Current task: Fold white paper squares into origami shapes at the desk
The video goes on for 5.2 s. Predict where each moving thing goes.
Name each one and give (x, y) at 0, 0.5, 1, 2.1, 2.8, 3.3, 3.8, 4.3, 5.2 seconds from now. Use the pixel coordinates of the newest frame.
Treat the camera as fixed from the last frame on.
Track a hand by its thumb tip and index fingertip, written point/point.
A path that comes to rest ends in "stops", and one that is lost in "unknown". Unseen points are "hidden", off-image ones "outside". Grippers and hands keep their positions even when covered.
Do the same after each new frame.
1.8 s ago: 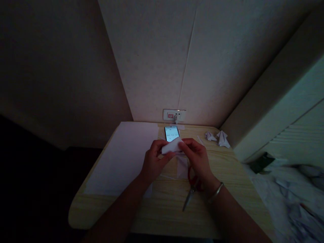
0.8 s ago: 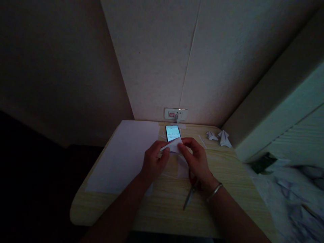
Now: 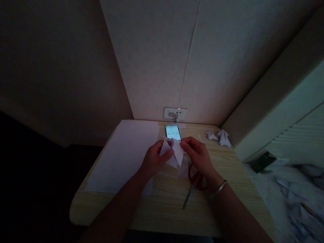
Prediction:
folded white origami paper: (173, 152) (169, 153) (170, 156) (172, 152) (174, 155) (173, 159) (171, 164) (170, 155) (171, 151)
left hand: (173, 150)/(172, 146) (168, 145)/(167, 147) (170, 147)/(170, 138) (169, 145)/(162, 146) (168, 146)/(166, 145) (172, 148)/(172, 148) (172, 149)/(171, 153) (170, 146)/(167, 147) (173, 149)/(172, 146)
right hand: (182, 143)/(180, 144) (177, 146)/(176, 150) (175, 148)/(176, 151) (176, 146)/(177, 139) (178, 144)/(176, 144) (174, 148)/(174, 151) (171, 152)/(173, 158) (172, 152)/(172, 155) (178, 144)/(177, 149)

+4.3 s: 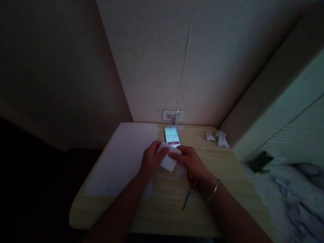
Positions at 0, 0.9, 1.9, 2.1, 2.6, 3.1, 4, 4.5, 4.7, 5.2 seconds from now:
folded white origami paper: (169, 157) (169, 153) (176, 145) (173, 146) (169, 144) (166, 144) stops
left hand: (168, 148)/(165, 149) (171, 151)/(170, 147) (176, 154)/(175, 149) (181, 158)/(180, 155) (172, 149)/(173, 148) (168, 146)/(170, 147) (167, 146)/(169, 145) (167, 146)/(169, 145) (168, 147)/(169, 145) (168, 147)/(168, 148)
right hand: (170, 154)/(171, 156) (177, 146)/(175, 151) (188, 139)/(186, 146) (185, 141)/(183, 147) (180, 143)/(180, 141) (174, 148)/(176, 147) (174, 156)/(168, 155) (175, 156)/(168, 157) (175, 157)/(168, 157) (171, 149)/(172, 155)

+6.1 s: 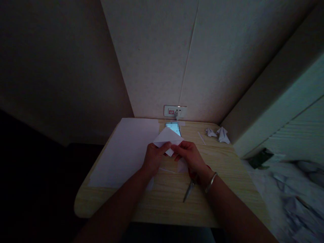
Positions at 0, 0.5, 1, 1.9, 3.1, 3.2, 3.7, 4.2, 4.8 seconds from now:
folded white origami paper: (168, 140) (165, 139) (165, 139) (177, 133) (172, 153) (169, 150) (165, 145) (167, 148) (170, 149)
left hand: (171, 143)/(170, 147) (168, 141)/(168, 144) (170, 143)/(169, 143) (176, 151)/(174, 139) (176, 150)/(173, 142) (173, 146)/(170, 142) (167, 143)/(159, 131) (170, 144)/(159, 127) (172, 144)/(170, 142)
right hand: (171, 146)/(173, 152) (171, 145)/(173, 151) (172, 145)/(173, 150) (185, 137)/(184, 136) (180, 142)/(180, 135) (182, 141)/(181, 135) (179, 149)/(172, 146) (178, 151)/(172, 147) (176, 142)/(177, 145)

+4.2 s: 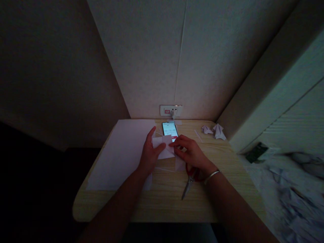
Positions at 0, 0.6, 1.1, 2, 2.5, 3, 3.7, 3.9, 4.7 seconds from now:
folded white origami paper: (164, 147) (166, 149) (166, 149) (168, 154) (168, 155) (169, 156) (169, 156) (170, 157) (167, 153)
left hand: (166, 144)/(155, 127) (168, 143)/(167, 141) (168, 143)/(164, 136) (169, 144)/(168, 139) (170, 144)/(168, 143) (170, 145)/(168, 144) (170, 145)/(167, 143) (171, 146)/(167, 144) (167, 143)/(163, 140)
right hand: (174, 149)/(168, 147) (172, 141)/(173, 144) (172, 141)/(174, 144) (171, 142)/(174, 145) (171, 141)/(175, 145) (171, 141)/(174, 142) (171, 142)/(171, 144) (171, 142)/(170, 144) (170, 143)/(171, 148)

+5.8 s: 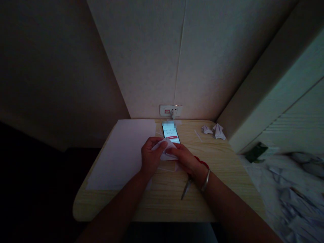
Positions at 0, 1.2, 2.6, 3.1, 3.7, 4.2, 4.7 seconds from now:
folded white origami paper: (166, 149) (167, 152) (168, 151) (168, 151) (173, 143) (169, 145) (161, 139)
left hand: (166, 142)/(162, 141) (166, 142)/(162, 143) (170, 147)/(168, 148) (170, 150)/(169, 148) (163, 146)/(170, 138) (170, 145)/(170, 143) (163, 139)/(163, 135)
right hand: (166, 151)/(164, 149) (168, 145)/(170, 149) (167, 149)/(169, 154) (170, 149)/(170, 153) (177, 140)/(176, 142) (175, 139)/(173, 142) (170, 142)/(174, 138)

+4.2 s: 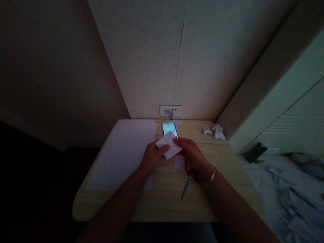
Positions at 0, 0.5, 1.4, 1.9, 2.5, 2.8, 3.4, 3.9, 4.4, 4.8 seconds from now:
folded white origami paper: (169, 145) (160, 139) (161, 139) (161, 139) (162, 139) (161, 139) (159, 138) (163, 140) stops
left hand: (170, 145)/(170, 143) (163, 139)/(163, 135) (162, 138)/(163, 136) (162, 138)/(163, 138) (165, 141)/(164, 139) (165, 141)/(164, 138) (163, 140)/(161, 138) (166, 142)/(164, 142) stops
right hand: (175, 139)/(173, 142) (170, 142)/(174, 138) (170, 142)/(174, 142) (169, 148)/(165, 146) (170, 152)/(162, 147) (170, 152)/(162, 148) (171, 146)/(168, 146) (167, 145)/(168, 150) (166, 146)/(165, 150) (164, 151)/(166, 152)

